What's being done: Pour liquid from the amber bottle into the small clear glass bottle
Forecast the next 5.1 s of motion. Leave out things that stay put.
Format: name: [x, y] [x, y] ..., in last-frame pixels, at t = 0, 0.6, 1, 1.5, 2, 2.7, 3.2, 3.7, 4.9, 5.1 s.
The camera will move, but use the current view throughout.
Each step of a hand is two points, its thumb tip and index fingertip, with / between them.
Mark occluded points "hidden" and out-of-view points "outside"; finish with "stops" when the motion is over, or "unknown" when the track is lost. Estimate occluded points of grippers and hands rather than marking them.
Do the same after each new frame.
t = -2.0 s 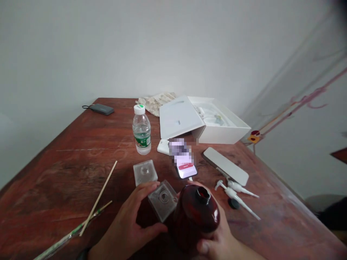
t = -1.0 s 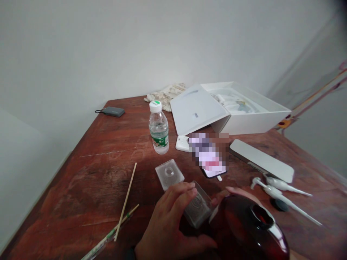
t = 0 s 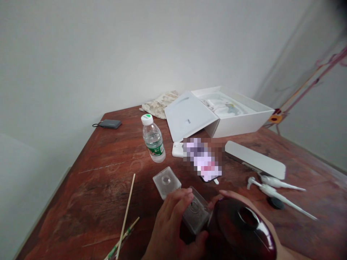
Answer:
amber bottle: [239, 231] [248, 226] [252, 210] [239, 198] [231, 197] [230, 200] [228, 207] [227, 211] [226, 215] [226, 214]
small square clear glass bottle: [195, 212] [191, 209] [193, 211] [193, 212] [193, 212] [193, 212] [190, 216] [191, 219] stops
left hand: [202, 230]/[193, 197] [194, 225]/[190, 197] [180, 222]/[186, 196] [178, 224]/[186, 199] [181, 220]/[191, 213] [175, 217]/[185, 226] [179, 223]/[189, 231] [163, 212]/[177, 246] [151, 202]/[155, 225] [143, 194]/[156, 221]
right hand: outside/[223, 195] outside/[225, 187] [258, 217]/[233, 178] [235, 204]/[231, 169] [228, 207]/[224, 170] [228, 213]/[224, 172] [228, 225]/[219, 177] [226, 232]/[217, 178] [224, 235]/[215, 183] [224, 235]/[214, 183]

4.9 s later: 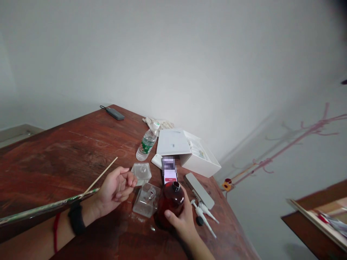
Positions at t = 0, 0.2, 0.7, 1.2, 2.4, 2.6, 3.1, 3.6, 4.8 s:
left hand: [132, 171]/[127, 186] [130, 164]/[130, 183] [126, 158]/[125, 190] [136, 163]/[134, 188] unknown

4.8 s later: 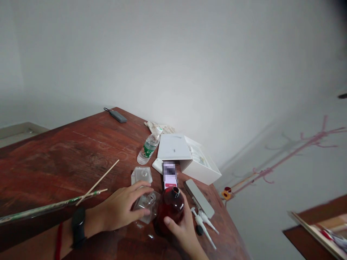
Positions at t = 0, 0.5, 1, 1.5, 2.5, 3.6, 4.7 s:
amber bottle: [171, 209] [171, 209] [171, 207] [171, 206] [172, 206] [177, 212] [178, 220]
small square clear glass bottle: [146, 207] [146, 205] [148, 202] [149, 201] [149, 199] [148, 206] [149, 210]
left hand: [145, 211]/[153, 193] [142, 224]/[151, 185] [142, 224]/[149, 187] [147, 222]/[150, 184] [148, 218]/[151, 182] [144, 230]/[158, 187] [145, 230]/[159, 189]
right hand: [164, 220]/[173, 191] [165, 218]/[176, 190] [166, 219]/[176, 189] [165, 216]/[176, 187] [163, 218]/[176, 191] [171, 230]/[177, 195] [174, 243]/[173, 198]

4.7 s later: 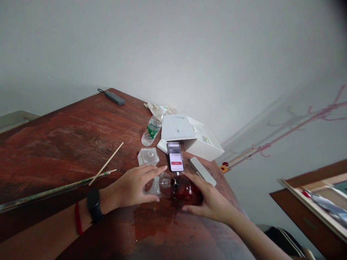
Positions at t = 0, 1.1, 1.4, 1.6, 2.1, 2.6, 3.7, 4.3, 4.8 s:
amber bottle: [186, 191] [187, 187] [189, 187] [189, 187] [190, 187] [190, 185] stops
right hand: [183, 209]/[180, 174] [187, 203]/[178, 171] [190, 204]/[178, 171] [190, 204]/[179, 172] [191, 202]/[178, 172] [192, 202]/[176, 170] [192, 201]/[175, 169] [195, 201]/[176, 168] [195, 201]/[176, 167]

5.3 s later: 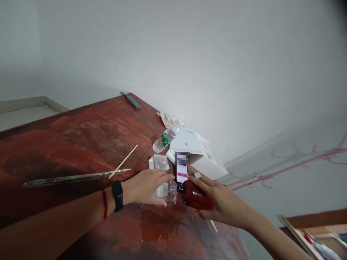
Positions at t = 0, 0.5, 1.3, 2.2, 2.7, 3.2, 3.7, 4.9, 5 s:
right hand: [200, 213]/[183, 177] [200, 213]/[184, 178] [201, 214]/[184, 180] [202, 213]/[185, 177] [202, 211]/[184, 178] [201, 210]/[184, 177] [201, 207]/[182, 176] [197, 204]/[183, 176] [196, 204]/[182, 176]

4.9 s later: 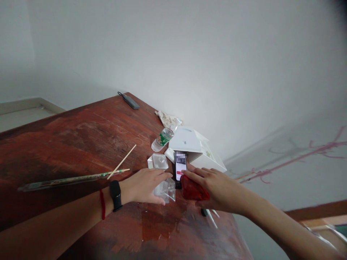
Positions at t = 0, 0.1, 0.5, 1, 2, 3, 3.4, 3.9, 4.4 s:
amber bottle: [194, 188] [193, 188] [192, 187] [192, 187] [190, 186] [190, 185] [190, 185] [189, 192] [185, 187]
left hand: [163, 206]/[172, 179] [163, 206]/[173, 179] [163, 206]/[172, 179] [162, 206]/[172, 178] [162, 206]/[170, 178] [162, 205]/[171, 178] [162, 204]/[172, 177] [161, 203]/[171, 173] [156, 203]/[168, 172]
right hand: [196, 202]/[181, 174] [195, 202]/[181, 174] [195, 201]/[181, 173] [193, 200]/[181, 173] [191, 199]/[178, 172] [191, 197]/[179, 173] [192, 199]/[178, 172] [189, 211]/[181, 174] [184, 202]/[179, 169]

